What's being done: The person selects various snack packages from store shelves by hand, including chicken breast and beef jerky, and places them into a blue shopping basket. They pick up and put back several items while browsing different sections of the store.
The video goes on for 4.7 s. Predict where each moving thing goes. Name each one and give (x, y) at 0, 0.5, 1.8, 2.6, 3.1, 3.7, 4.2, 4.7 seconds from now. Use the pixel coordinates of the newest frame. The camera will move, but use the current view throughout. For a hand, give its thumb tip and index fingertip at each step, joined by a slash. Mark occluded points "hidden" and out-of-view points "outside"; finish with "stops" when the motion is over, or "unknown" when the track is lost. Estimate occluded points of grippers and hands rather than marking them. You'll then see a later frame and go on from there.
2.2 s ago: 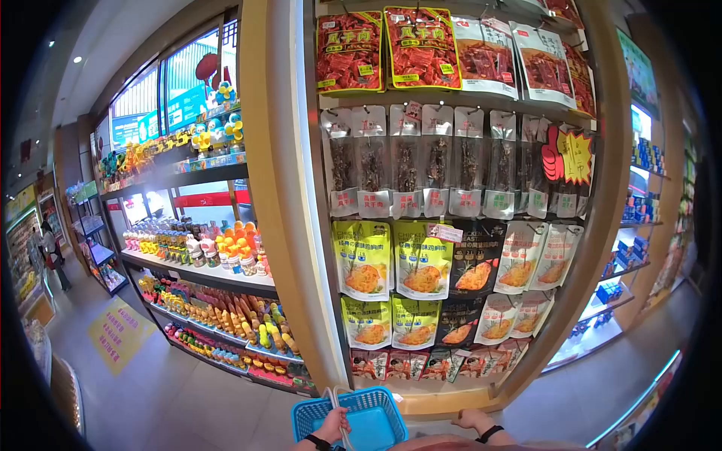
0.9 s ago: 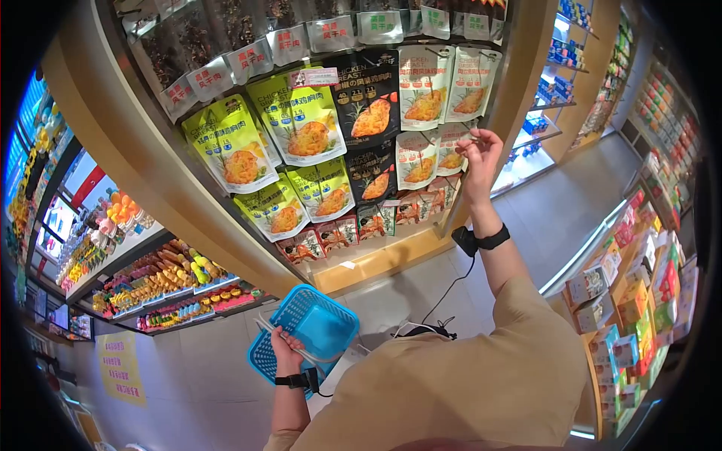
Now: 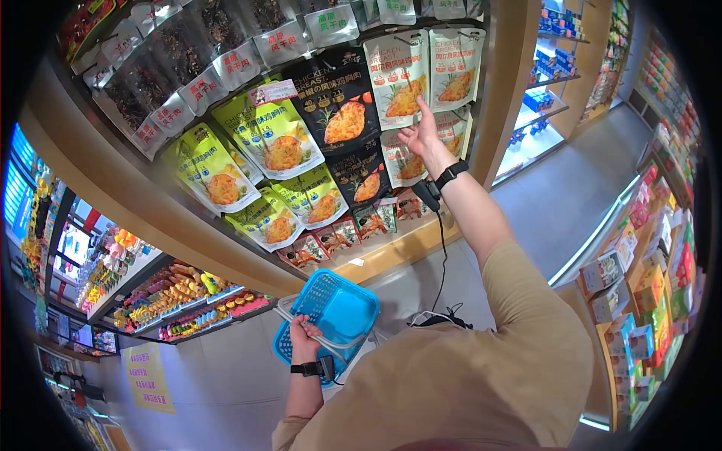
blue shopping basket: (327, 324) (334, 320) (320, 322) (310, 319) (310, 319) (320, 322) (320, 323) (325, 328)
white chicken breast pouch: (398, 80) (400, 79) (415, 95) (369, 263) (332, 318) (336, 331) (334, 332) (342, 331)
right hand: (419, 98)/(412, 111) (412, 108)/(407, 114) (436, 130)/(423, 123) (407, 251)/(409, 241) (334, 317)/(351, 301) (328, 316)/(334, 322) (398, 180)/(400, 186) (341, 31)/(362, 32)

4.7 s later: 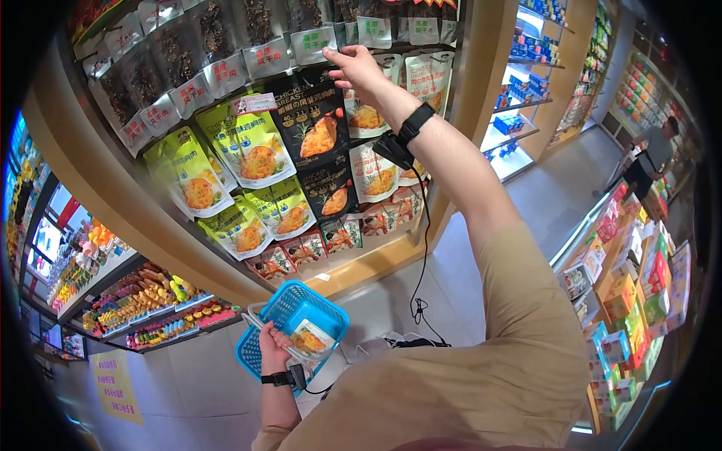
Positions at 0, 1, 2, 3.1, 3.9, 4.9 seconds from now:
blue shopping basket: (292, 335) (303, 334) (310, 328) (309, 325) (305, 319) (295, 331)
white chicken breast pouch: (309, 338) (321, 339) (327, 334) (326, 334) (318, 325) (276, 336)
clear dark jerky packet: (309, 25) (311, 27) (318, 25) (363, 48) (345, 326) (319, 322)
left hand: (271, 322)/(270, 336) (281, 319)/(278, 334) (287, 313)/(283, 328) (294, 312)/(289, 326) (302, 307)/(297, 323) (293, 316)/(292, 334)
right hand: (323, 52)/(342, 53) (311, 19)/(320, 5) (321, 15)/outside (377, 92)/(382, 54) (352, 314)/(343, 312) (318, 337)/(314, 334)

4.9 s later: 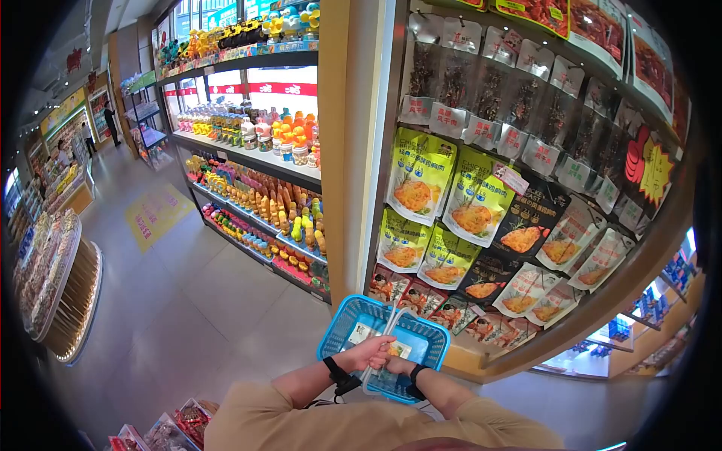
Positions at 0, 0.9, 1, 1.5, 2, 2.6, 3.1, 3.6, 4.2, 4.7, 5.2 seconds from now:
blue shopping basket: (384, 347) (338, 336) (333, 335) (316, 323) (308, 320) (324, 319) (335, 323) (336, 326) (332, 332) (337, 326) (353, 325)
white chicken breast pouch: (367, 337) (317, 331) (311, 331) (323, 332) (315, 330) (331, 331) (339, 339) (341, 344) (339, 343) (344, 334) hidden
clear dark jerky packet: (389, 356) (350, 351) (346, 347) (332, 350) (326, 345) (345, 345) (355, 354) (355, 359) (348, 360) (355, 351) hidden
red and yellow jerky bag: (532, 14) (532, 14) (532, 14) (532, 14) outside outside outside outside (515, 44) (472, 147) (374, 343)
left hand: (395, 337)/(379, 348) (350, 320)/(340, 334) (343, 318)/(333, 331) (317, 307)/(308, 318) (308, 304)/(296, 315) (319, 302)/(310, 313) (327, 307)/(319, 318) (331, 311)/(322, 322) (333, 310)/(323, 322) (336, 301)/(331, 320) (345, 300)/(342, 323)
right hand: (377, 364)/(374, 359) (394, 327)/(390, 314) (407, 296)/(403, 282) (542, 80)/(544, 86) (551, 11)/(562, 33) (543, 5)/(557, 26) outside/(550, 6) outside outside (536, 160)/(542, 139) (395, 342)/(399, 329)

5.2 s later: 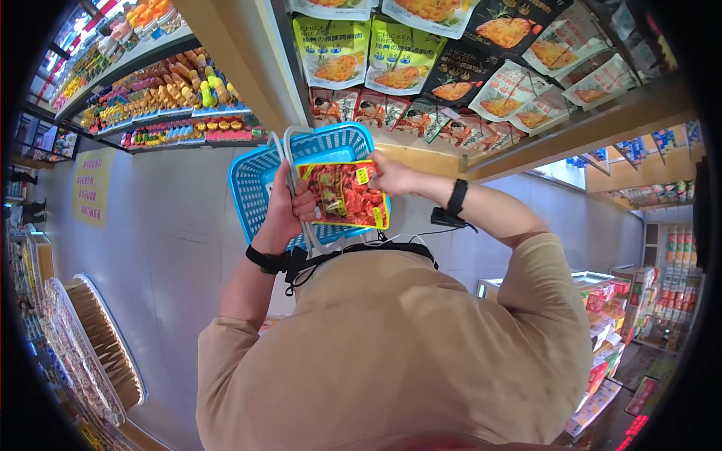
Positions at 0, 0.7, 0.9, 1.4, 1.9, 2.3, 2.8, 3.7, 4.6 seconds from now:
blue shopping basket: (307, 188) (315, 190) (313, 187) (296, 202) (295, 208) (304, 199) (298, 196) (335, 194) (328, 202)
red and yellow jerky bag: (343, 194) (320, 200) (320, 196) (305, 214) (306, 221) (314, 211) (309, 209) (344, 221) hidden
green chicken breast pouch: (403, 58) (403, 58) (403, 58) (403, 58) (402, 67) (408, 72) (414, 80) (348, 187) (342, 202)
left hand: (283, 161)/(293, 193) (295, 170)/(298, 203) (281, 172)/(284, 203) (253, 191)/(261, 220) (254, 196)/(260, 223) (269, 186)/(273, 215) (274, 179)/(275, 207) (307, 176)/(304, 203) (286, 199)/(289, 223)
right hand: (369, 184)/(367, 165) (320, 196)/(325, 161) (320, 164)/(328, 156) (406, 81)/(404, 86) (406, 98)/(407, 99) (408, 110)/(404, 108) (421, 123)/(414, 122) (356, 189)/(353, 185) (410, 128)/(417, 124)

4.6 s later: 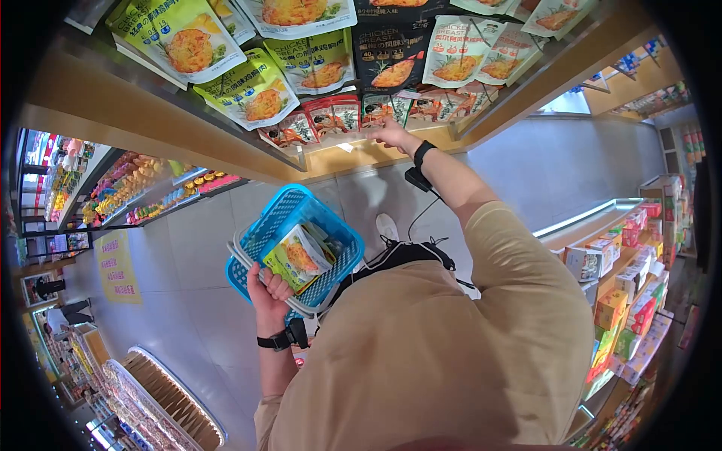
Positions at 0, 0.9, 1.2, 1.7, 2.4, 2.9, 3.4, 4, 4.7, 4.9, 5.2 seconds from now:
blue shopping basket: (294, 253) (313, 259) (310, 258) (286, 260) (288, 271) (277, 277) (264, 279) (271, 288) (258, 289) (263, 290) (278, 281)
green chicken breast pouch: (298, 258) (322, 252) (316, 253) (281, 266) (244, 294) (272, 289) (260, 268) (265, 275) (255, 295) hidden hidden
red illustrated snack packet: (334, 116) (335, 116) (339, 129) (370, 172) (320, 263) (261, 281) (255, 284) (263, 293) (248, 293) (254, 295) hidden
red illustrated snack packet: (288, 131) (288, 131) (288, 131) (288, 131) (288, 131) (288, 131) (288, 131) (296, 140) (316, 201) (308, 240) (310, 274)
left hand: (254, 264)/(264, 286) (270, 291)/(285, 309) (267, 285)/(282, 304) (256, 267)/(268, 289) (274, 258)/(281, 280) (265, 273)/(274, 293) (251, 301)/(265, 316) (253, 313)/(267, 325) (242, 291)/(252, 308) (245, 283)/(253, 303) (255, 276)/(261, 297)
right hand: (364, 133)/(372, 124) (346, 127)/(354, 121) (355, 133)/(356, 125) (392, 165)/(388, 155) (301, 244)/(302, 245) (296, 247)/(288, 240) (297, 140)/(308, 123) (293, 148)/(296, 143) (325, 208)/(321, 183) (323, 252)/(306, 226) (306, 272)/(293, 260)

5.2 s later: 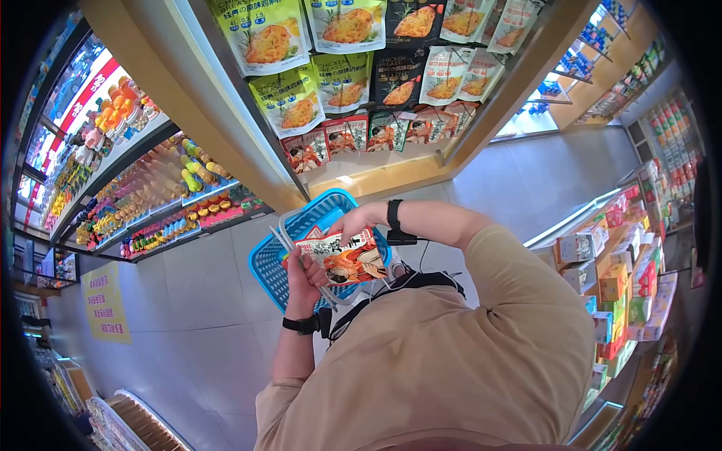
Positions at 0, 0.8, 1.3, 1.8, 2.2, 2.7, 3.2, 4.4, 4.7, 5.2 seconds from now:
blue shopping basket: (320, 250) (309, 265) (295, 288) (303, 281) (294, 270) (280, 287) (286, 293) (295, 278) (300, 277) (301, 273)
red illustrated snack packet: (343, 257) (308, 270) (296, 295) (307, 296) (298, 280) (275, 287) (268, 312) (288, 274) (292, 271) (294, 266)
green chicken breast pouch: (288, 100) (288, 100) (288, 103) (291, 110) (303, 124) (320, 228) (305, 288) (304, 287) (311, 289) (314, 284)
left hand: (297, 247)/(303, 270) (283, 266)/(295, 287) (264, 298)/(281, 314) (268, 299)/(285, 314) (262, 279)/(278, 297) (260, 273)/(280, 289) (271, 276)/(290, 294) (263, 276)/(278, 293) stops
right hand: (342, 249)/(327, 244) (316, 226)/(316, 219) (303, 118)/(324, 99) (306, 126)/(308, 116) (323, 143)/(322, 129) (337, 218)/(328, 193) (308, 280)/(295, 268) (324, 109)/(335, 102) (286, 54)/(312, 33) (281, 55)/(287, 36)

